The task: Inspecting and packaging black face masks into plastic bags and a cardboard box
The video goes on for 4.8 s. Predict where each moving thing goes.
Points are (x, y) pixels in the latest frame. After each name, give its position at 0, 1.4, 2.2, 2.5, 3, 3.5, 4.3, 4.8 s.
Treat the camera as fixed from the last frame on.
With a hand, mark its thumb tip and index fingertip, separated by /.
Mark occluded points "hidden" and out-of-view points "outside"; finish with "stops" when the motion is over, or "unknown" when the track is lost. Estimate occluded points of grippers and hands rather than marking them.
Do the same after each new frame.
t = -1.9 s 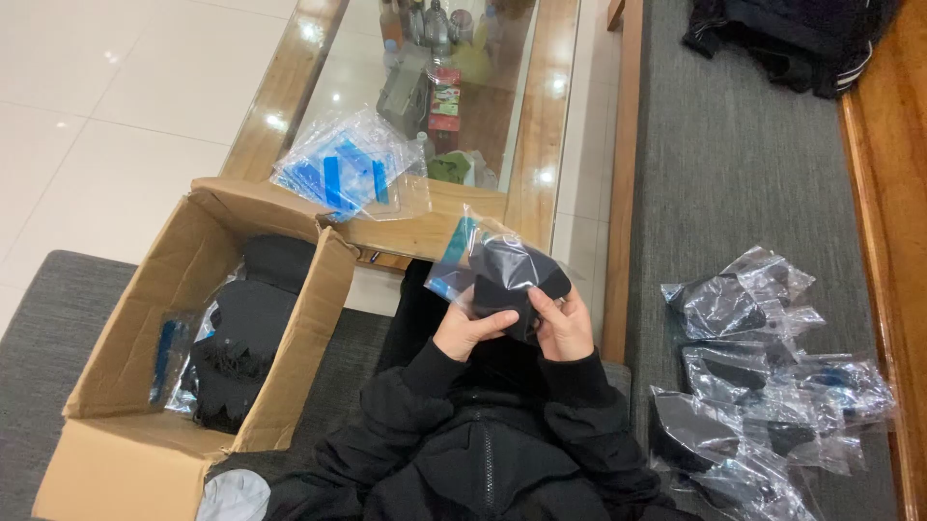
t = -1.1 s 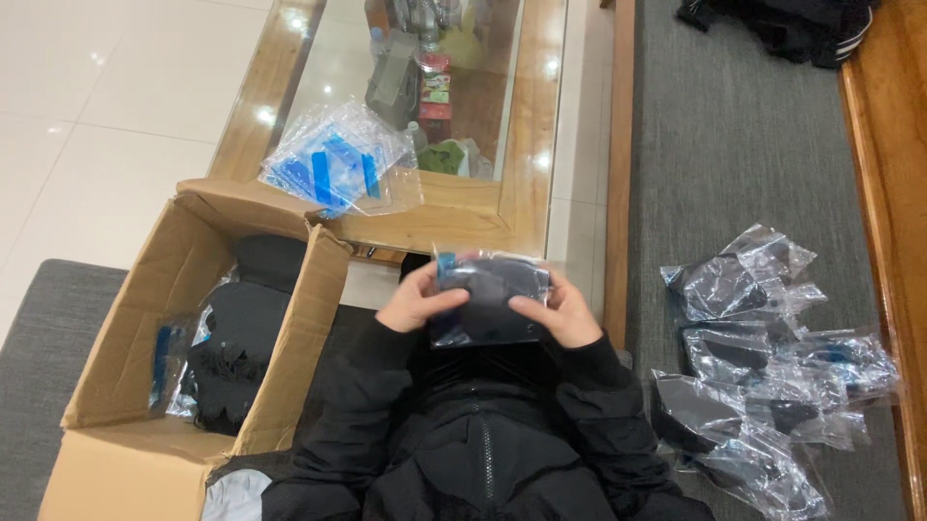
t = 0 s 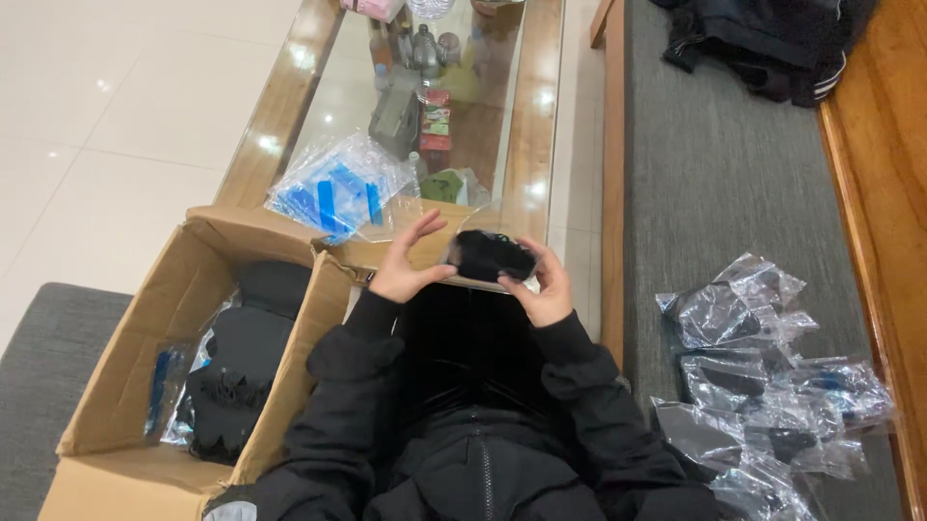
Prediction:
clear plastic bag of black masks: (490, 256) (628, 277) (726, 383) (730, 385) (714, 382) (696, 376) stops
stack of black face masks: (243, 349) (243, 349) (243, 349) (243, 349) (243, 349) (243, 349) (252, 325) (238, 324)
left hand: (457, 276)/(437, 209) (481, 330)/(481, 306) (465, 327)/(468, 310) (464, 327)/(469, 312) (465, 325)/(470, 311) (378, 350)/(378, 323) (253, 316)/(213, 299) (238, 330)/(204, 317)
right hand: (495, 283)/(523, 235) (627, 292)/(643, 297) (708, 384)/(732, 401) (717, 387)/(750, 411) (730, 388)/(794, 408) (508, 313)/(507, 302) (468, 336)/(462, 327) (470, 335)/(462, 328)

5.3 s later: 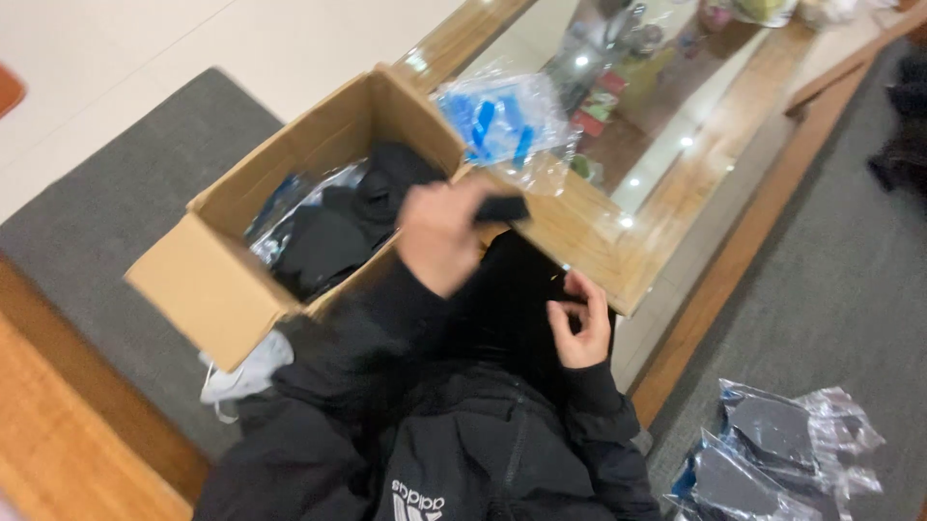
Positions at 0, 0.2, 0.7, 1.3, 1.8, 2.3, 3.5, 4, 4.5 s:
stack of black face masks: (490, 208) (567, 264) (608, 243) (604, 239) (546, 257) (539, 252) stops
black face mask: hidden hidden hidden hidden hidden hidden hidden (559, 254) (611, 250)
left hand: (474, 220)/(499, 187) (574, 282)/(585, 243) (600, 251)/(630, 217) (576, 273)/(566, 240) (562, 282)/(557, 268) (550, 269)/(535, 250) (549, 267)/(537, 249) (551, 268)/(547, 254) (546, 265)/(548, 259)
right hand: (552, 302)/(574, 272) (564, 280)/(612, 237) (606, 258)/(640, 241) (601, 255)/(626, 246) (561, 273)/(591, 259) (559, 284)/(592, 259) (558, 276)/(564, 275) (587, 268)/(592, 262) (619, 268)/(629, 273)

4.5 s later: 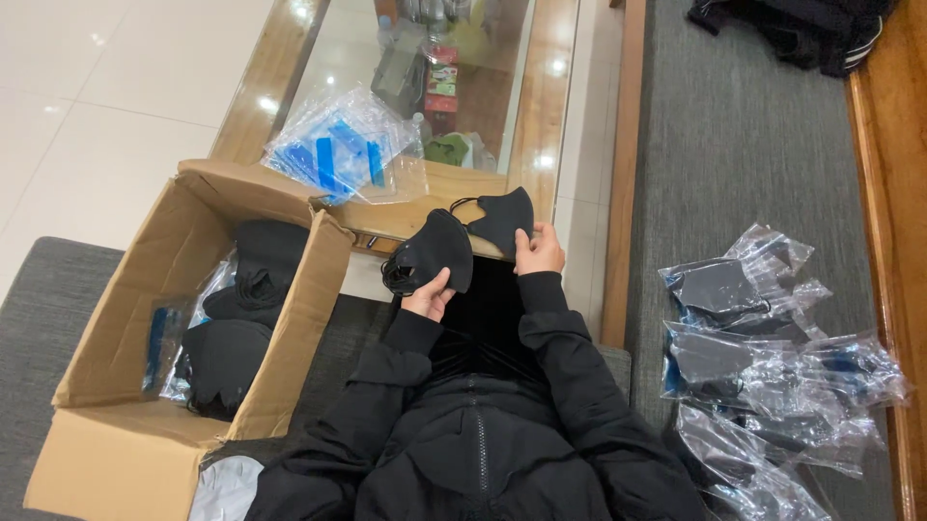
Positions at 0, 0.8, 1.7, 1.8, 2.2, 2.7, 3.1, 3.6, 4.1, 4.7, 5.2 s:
black face mask: hidden hidden hidden hidden hidden (445, 239) (506, 217) (505, 218) (507, 215) (513, 220) (513, 220)
left hand: (447, 266)/(447, 259) (464, 267)/(452, 247) (457, 264)/(436, 247) (456, 263)/(434, 245) (459, 265)/(437, 244) (458, 268)/(441, 247) (451, 264)/(439, 247) (457, 269)/(443, 249) (463, 275)/(446, 253) (466, 270)/(449, 253) (462, 264)/(435, 248)
right hand: (517, 231)/(529, 230) (496, 246)/(508, 219) (469, 267)/(477, 235) (466, 268)/(475, 235) (461, 274)/(455, 262) (477, 259)/(471, 254) (524, 237)/(527, 236) (513, 241)/(532, 220) (508, 244)/(519, 230) (465, 271)/(485, 231) (467, 276)/(473, 242)

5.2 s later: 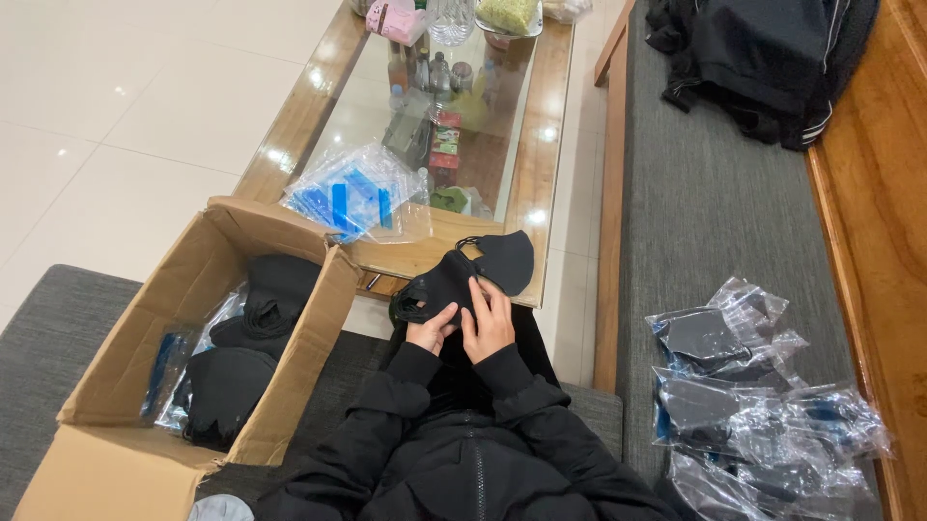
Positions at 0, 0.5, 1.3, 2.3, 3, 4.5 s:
black face mask: hidden hidden (438, 285) (471, 258) (501, 256) (502, 257)
right hand: (463, 308)/(469, 276) (463, 306)/(465, 301) (464, 304)/(466, 301) (494, 278)/(498, 275) (515, 274)/(532, 265) (466, 302)/(482, 269)

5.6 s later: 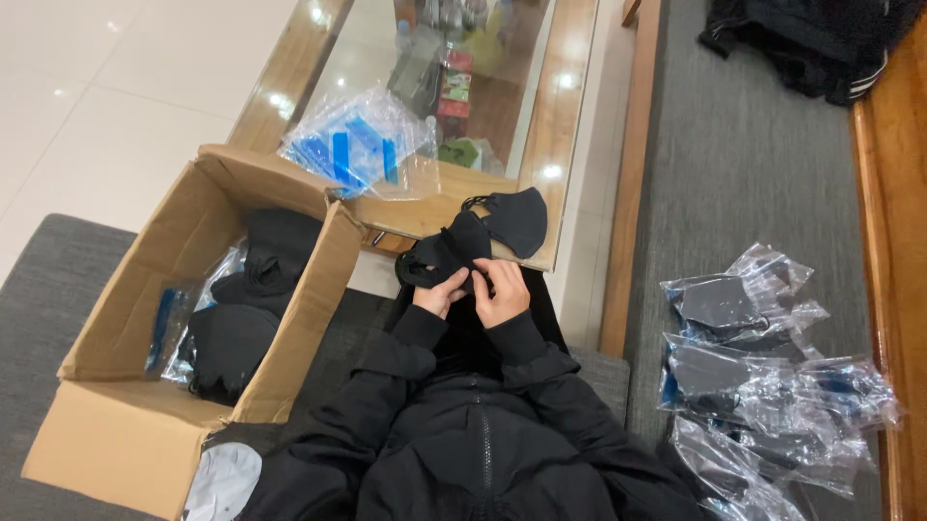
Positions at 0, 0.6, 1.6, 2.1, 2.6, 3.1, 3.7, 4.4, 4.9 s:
black face mask: hidden hidden hidden hidden hidden (447, 245) (483, 226) (512, 220) (512, 219)
right hand: (475, 271)/(473, 263) (478, 270)/(472, 243) (479, 262)/(481, 233) (476, 261)/(485, 241) (465, 267)/(476, 253) (466, 275)/(462, 260) (511, 241)/(515, 238) (528, 236)/(551, 222) (523, 239)/(526, 229)

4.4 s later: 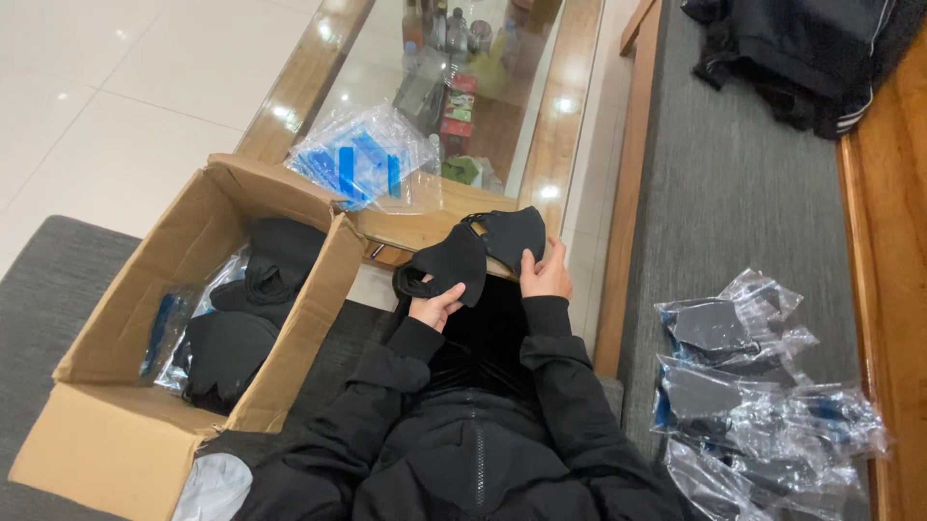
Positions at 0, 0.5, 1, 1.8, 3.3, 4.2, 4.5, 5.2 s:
black face mask: hidden hidden hidden (454, 263) (511, 236) (514, 236) stops
left hand: (461, 284)/(441, 263) (466, 286)/(447, 263) (475, 287)/(461, 268) (471, 283)/(452, 266) (455, 282)/(438, 268) (461, 280)/(444, 266) (460, 280)/(445, 268) (471, 281)/(456, 272)
right hand: (529, 252)/(551, 239) (523, 255)/(527, 245) (476, 274)/(492, 240) (475, 277)/(482, 255) (527, 250)/(532, 249) (515, 259)/(527, 248) (516, 261)/(523, 251) (474, 280)/(496, 248)

